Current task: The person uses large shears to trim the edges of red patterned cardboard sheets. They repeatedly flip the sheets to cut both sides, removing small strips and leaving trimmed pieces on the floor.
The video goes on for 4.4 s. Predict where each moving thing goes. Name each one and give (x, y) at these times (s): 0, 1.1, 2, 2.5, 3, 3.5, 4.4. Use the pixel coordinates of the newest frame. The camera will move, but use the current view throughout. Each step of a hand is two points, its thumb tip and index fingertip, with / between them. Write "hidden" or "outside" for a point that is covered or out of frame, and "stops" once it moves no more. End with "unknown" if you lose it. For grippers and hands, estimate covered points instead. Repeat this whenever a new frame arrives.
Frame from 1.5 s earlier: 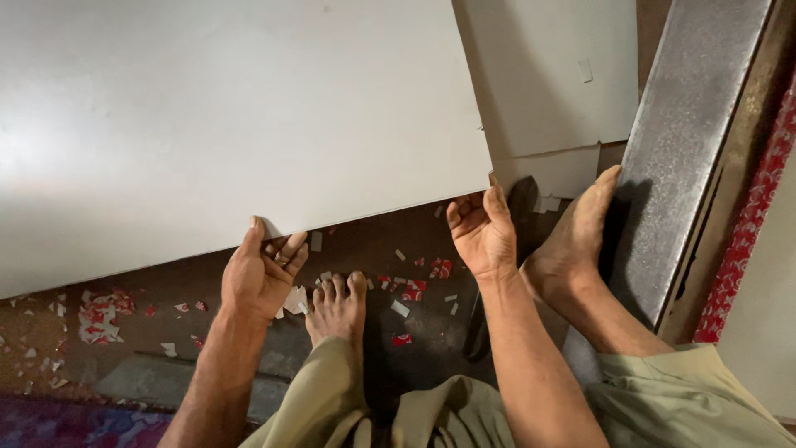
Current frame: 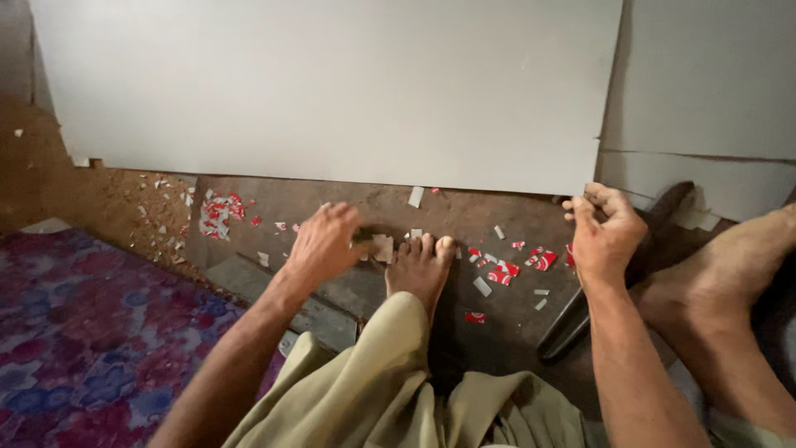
large white cardboard sheet: (330, 87) (396, 71) (388, 86) (391, 49) (394, 44) (398, 40) (388, 40)
large metal shears: (628, 259) (628, 259) (628, 259) (625, 264) (606, 256) (608, 241) (614, 202)
notched gray-brown template strip: (373, 248) (547, 171) (555, 176) (605, 112) (597, 110) stops
left hand: (369, 240)/(361, 223) (501, 193)/(516, 169) (510, 186)/(521, 171) (551, 129)/(561, 120) stops
right hand: (578, 194)/(582, 186) (580, 189)/(583, 182) (584, 197)/(584, 196) (559, 320)/(609, 317) (579, 331)/(590, 325) (576, 325)/(580, 304) (587, 262)/(581, 246)

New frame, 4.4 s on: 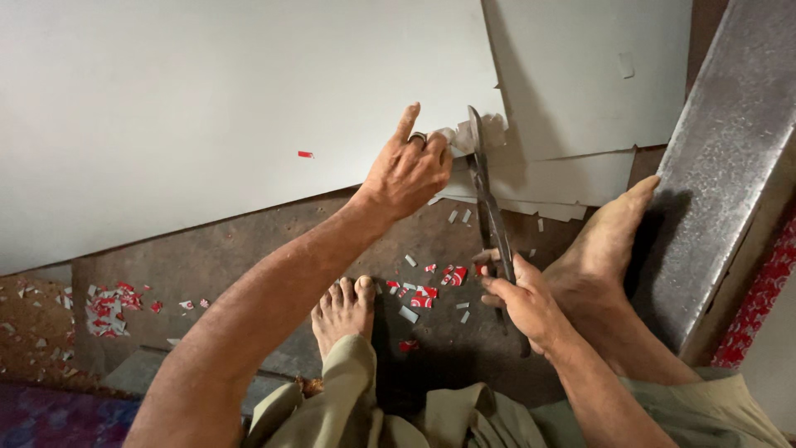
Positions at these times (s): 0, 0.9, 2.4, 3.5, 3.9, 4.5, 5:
large white cardboard sheet: (243, 109) (251, 112) (250, 122) (249, 117) (249, 117) (250, 109) (239, 126)
large metal shears: (491, 221) (493, 215) (472, 219) (469, 217) (470, 218) (465, 207) (472, 235)
notched gray-brown template strip: (458, 138) (451, 140) (447, 138) (407, 105) (292, 60) stops
left hand: (429, 158)/(431, 150) (429, 163)/(432, 147) (422, 152)/(425, 145) (396, 125)/(388, 109) (412, 174)/(423, 186) (418, 157)/(429, 163) (403, 184)/(414, 192)
right hand: (486, 276)/(479, 261) (490, 287)/(495, 247) (476, 293)/(472, 261) (477, 296)/(469, 248) (471, 297)/(469, 243) (462, 281)/(464, 228) (470, 321)/(469, 258)

